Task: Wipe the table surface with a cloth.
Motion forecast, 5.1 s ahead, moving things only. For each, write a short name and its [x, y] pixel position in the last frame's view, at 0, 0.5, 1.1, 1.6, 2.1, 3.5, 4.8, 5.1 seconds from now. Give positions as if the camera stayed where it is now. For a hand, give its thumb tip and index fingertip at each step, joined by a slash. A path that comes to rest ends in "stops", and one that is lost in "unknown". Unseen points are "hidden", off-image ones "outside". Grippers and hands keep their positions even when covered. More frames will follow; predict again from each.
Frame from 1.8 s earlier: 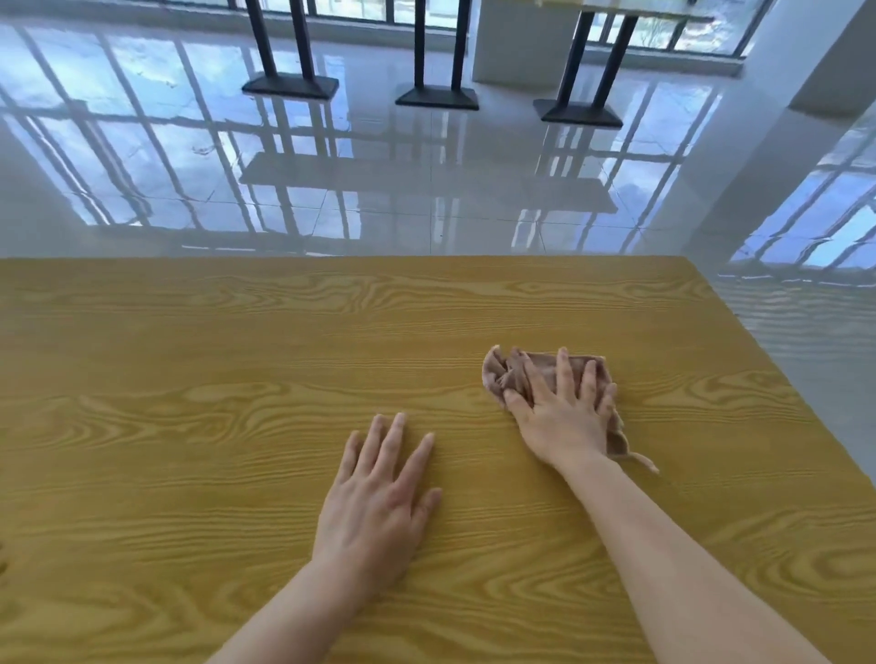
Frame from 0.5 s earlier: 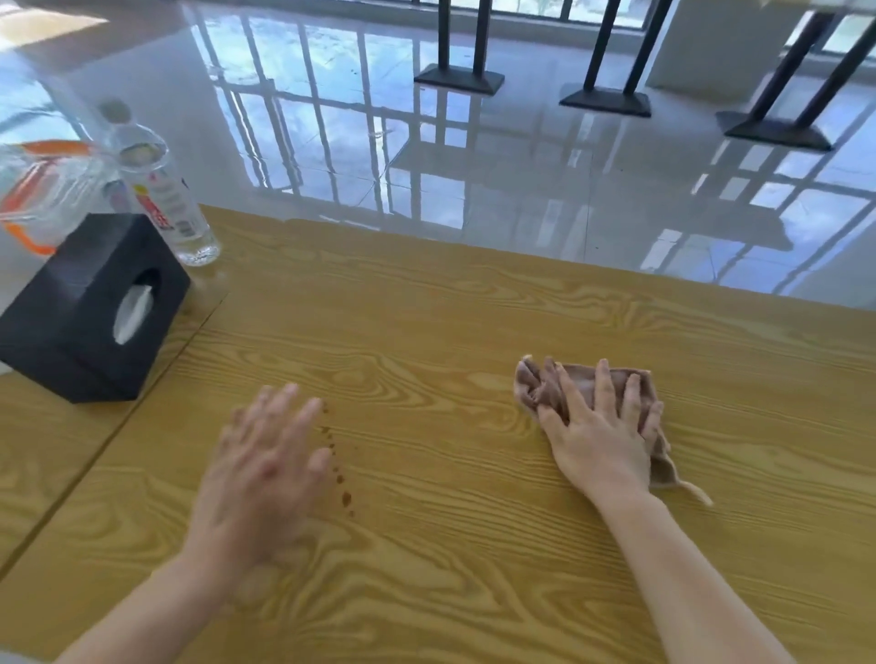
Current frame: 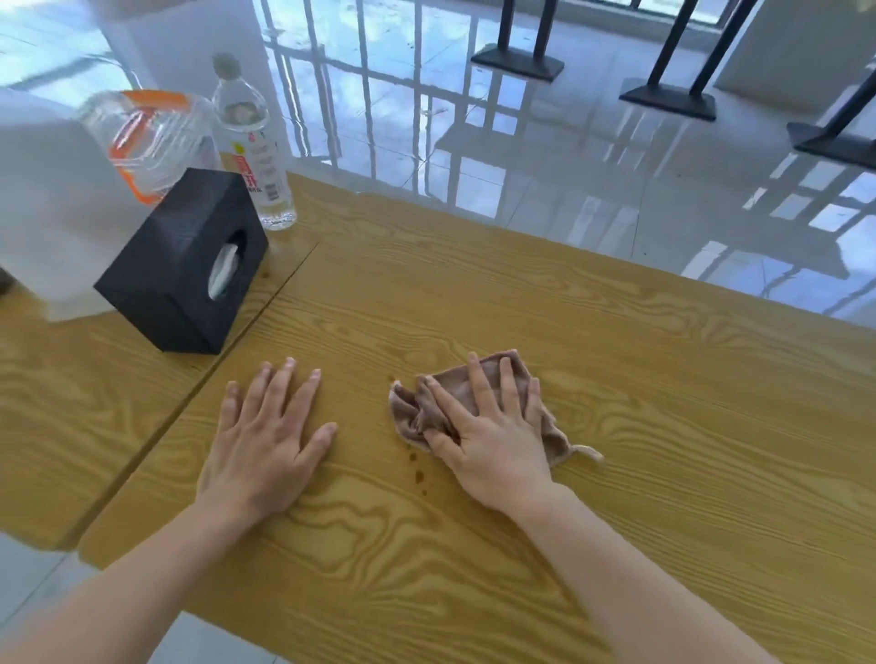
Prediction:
brown cloth: [476, 403] [569, 460] [494, 465] [408, 470] [413, 509] [539, 281] [496, 310] [577, 313]
left hand: [330, 422]/[312, 366] [330, 425]/[311, 369] [328, 425]/[311, 366] [326, 424]/[310, 367] [318, 417]/[311, 371] [374, 362]/[361, 310] [375, 363]/[359, 323] [375, 362]/[349, 322]
right hand: [434, 421]/[434, 371] [520, 471]/[538, 412] [439, 468]/[465, 416] [360, 493]/[367, 427] [373, 551]/[366, 481] [496, 277]/[516, 254] [477, 333]/[470, 294] [543, 314]/[561, 288]

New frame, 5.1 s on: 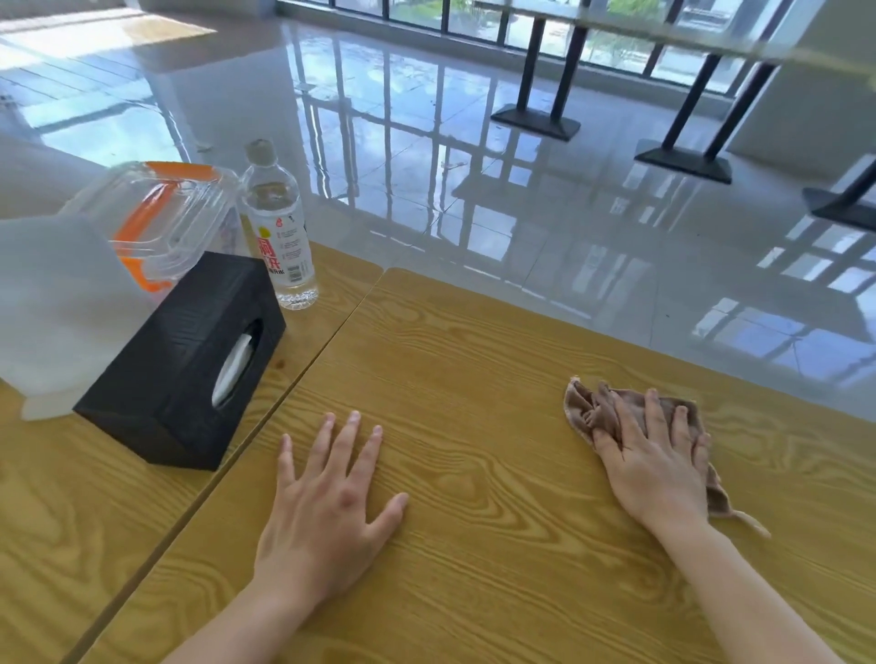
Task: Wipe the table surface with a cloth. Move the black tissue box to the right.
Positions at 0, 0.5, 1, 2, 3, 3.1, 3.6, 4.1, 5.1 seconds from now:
brown cloth: [641, 431] [357, 547] [299, 572] outside outside stops
black tissue box: [185, 359] [185, 359] [185, 359] [185, 359] [185, 345] [199, 333] [216, 342] [230, 351] [653, 559]
left hand: [405, 492]/[374, 430] [350, 519]/[355, 449] [285, 612]/[303, 570] outside [148, 418]/[61, 358] [186, 400]/[90, 335] [192, 404]/[127, 329] [162, 443]/[128, 334] [525, 640]/[605, 470]
right hand: [599, 428]/[616, 394] [356, 578]/[380, 462] [358, 613]/[357, 552] [13, 567]/[20, 512] [218, 343]/[242, 312] [219, 306]/[249, 278] [217, 271]/[254, 250] [255, 283]/[305, 252] [832, 586]/outside

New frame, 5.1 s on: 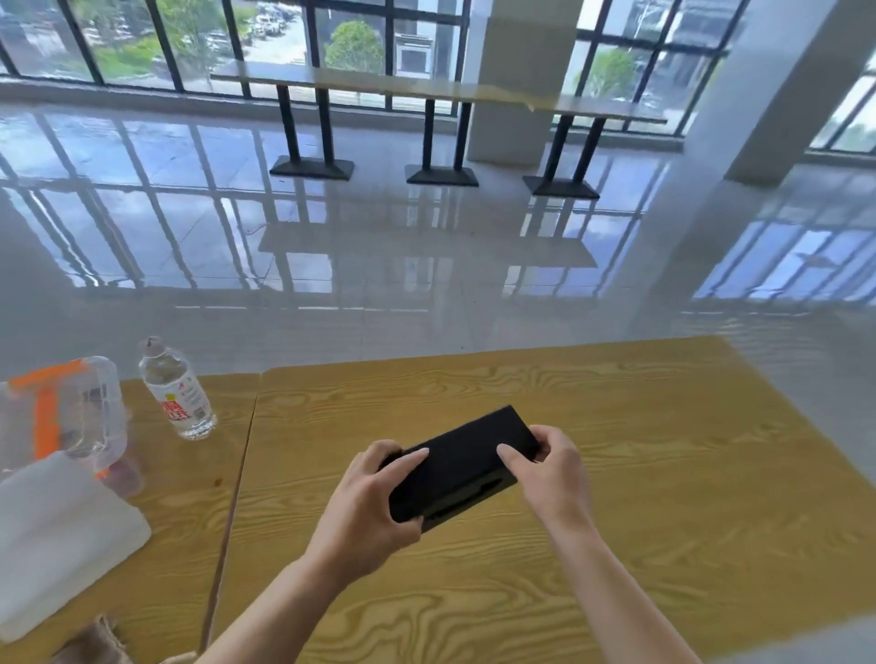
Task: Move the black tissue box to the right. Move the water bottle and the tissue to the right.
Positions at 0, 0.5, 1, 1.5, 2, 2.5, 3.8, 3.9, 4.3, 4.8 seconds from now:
black tissue box: [460, 467] [608, 474] [677, 469] [708, 415] [692, 382] [678, 381] [685, 366] stops
left hand: [423, 515]/[426, 446] [621, 510]/[626, 447] [694, 467]/[706, 421] [729, 397]/[735, 365] [715, 356]/[723, 333] [699, 352]/[712, 331] [652, 363]/[628, 329] [632, 373]/[607, 337] [510, 425]/[482, 380] [374, 449]/[333, 407]
right hand: [503, 444]/[522, 429] [690, 460]/[707, 453] [773, 454]/[793, 454] [792, 391]/[807, 393] [775, 355]/[787, 356] [762, 356]/[772, 353] [695, 357]/[686, 331] [676, 365]/[669, 335] [574, 395]/[567, 361] [447, 409]/[435, 372]

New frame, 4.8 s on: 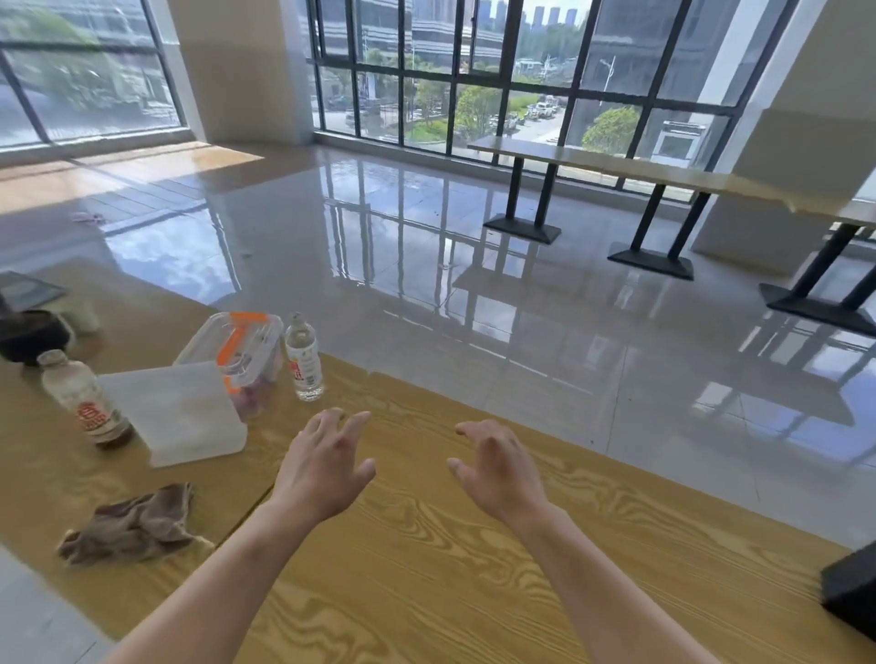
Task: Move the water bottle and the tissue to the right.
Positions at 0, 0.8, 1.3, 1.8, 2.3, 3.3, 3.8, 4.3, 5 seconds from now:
clear water bottle: [304, 359] [304, 359] [307, 361] [323, 371] [394, 421] [675, 634] [726, 636] [703, 608] [714, 615]
white translucent sign stand: [178, 413] [178, 413] [181, 399] [190, 388] [256, 400] [507, 521] [567, 535] [554, 520] [593, 615]
left hand: [371, 456]/[361, 407] [199, 382]/[201, 352] [187, 370]/[186, 372] [191, 360]/[203, 352] [265, 364]/[260, 367] [516, 466]/[503, 471] [571, 480]/[559, 485] [561, 470]/[553, 474] [575, 538]/[600, 551]
right hand: [449, 457]/[460, 419] [290, 348]/[298, 332] [294, 330]/[292, 315] [315, 342]/[320, 333] [388, 384]/[396, 369] [711, 603]/[723, 580] [768, 609]/[781, 591] [738, 579]/[749, 561] [755, 586]/[761, 566]

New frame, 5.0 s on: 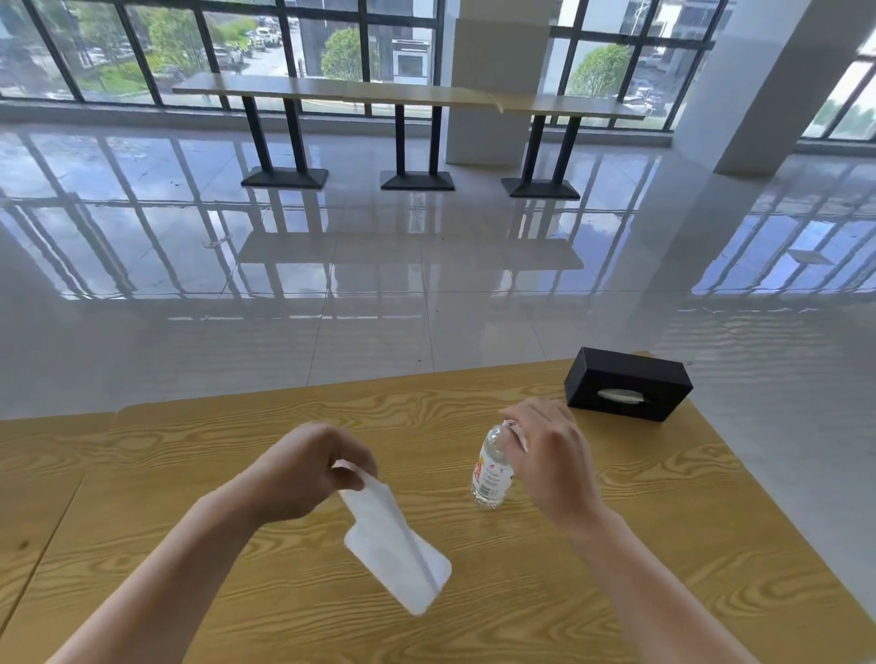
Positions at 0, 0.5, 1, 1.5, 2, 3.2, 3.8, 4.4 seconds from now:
clear water bottle: [494, 467] [503, 450] stops
white translucent sign stand: [391, 538] [472, 622] [484, 584] [606, 564] [764, 532] [741, 388] [726, 375] [710, 366]
left hand: [361, 479]/[377, 482] [449, 543]/[473, 542] [415, 494]/[466, 543] [490, 577]/[505, 540] [591, 546]/[600, 515] [614, 454]/[583, 426] [610, 459]/[580, 433] [619, 451]/[587, 417]
right hand: [504, 433]/[504, 416] [435, 499]/[410, 509] [505, 495]/[488, 481] [631, 508]/[626, 500] [799, 509]/[813, 477] [774, 389]/[792, 369] [741, 380]/[763, 365] [726, 381]/[729, 382]

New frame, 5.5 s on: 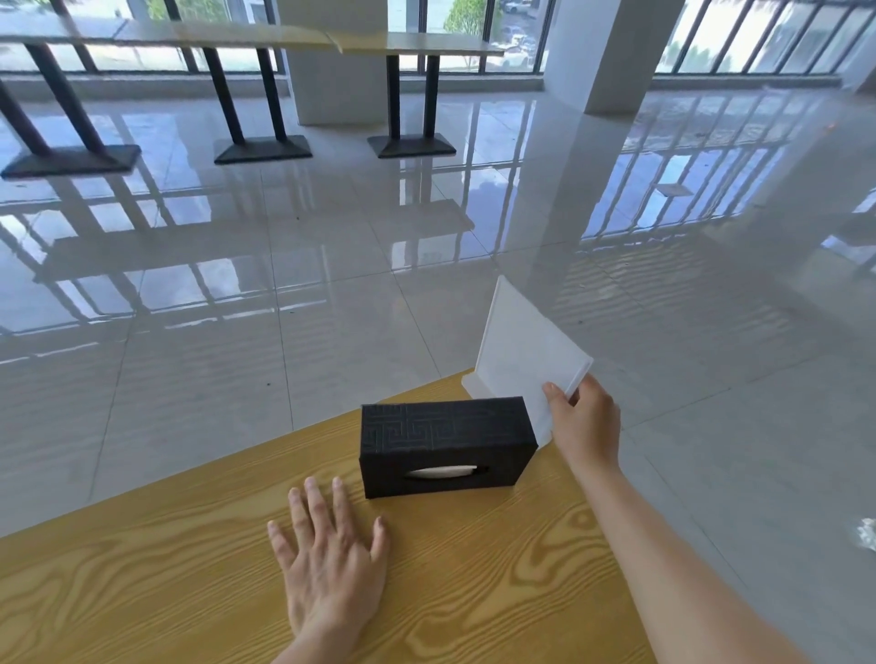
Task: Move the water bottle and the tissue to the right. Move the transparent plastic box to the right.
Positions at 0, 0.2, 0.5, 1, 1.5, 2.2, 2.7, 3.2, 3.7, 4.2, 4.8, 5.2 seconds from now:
left hand: [379, 514]/[329, 473] [379, 515]/[332, 475] [378, 515]/[330, 472] [380, 514]/[330, 472] [380, 514]/[331, 472] [380, 514]/[333, 474] [381, 513]/[334, 473] [377, 513]/[329, 474] [379, 567]/[333, 497] outside/[188, 557] unknown
right hand: [552, 382]/[557, 384] [549, 382]/[555, 390] [548, 381]/[557, 394] [549, 377]/[557, 388] [550, 379]/[559, 390] [551, 392]/[558, 400] [549, 392]/[559, 391] [578, 436]/[592, 416] [523, 519]/[537, 475] [366, 637]/[393, 541] unknown

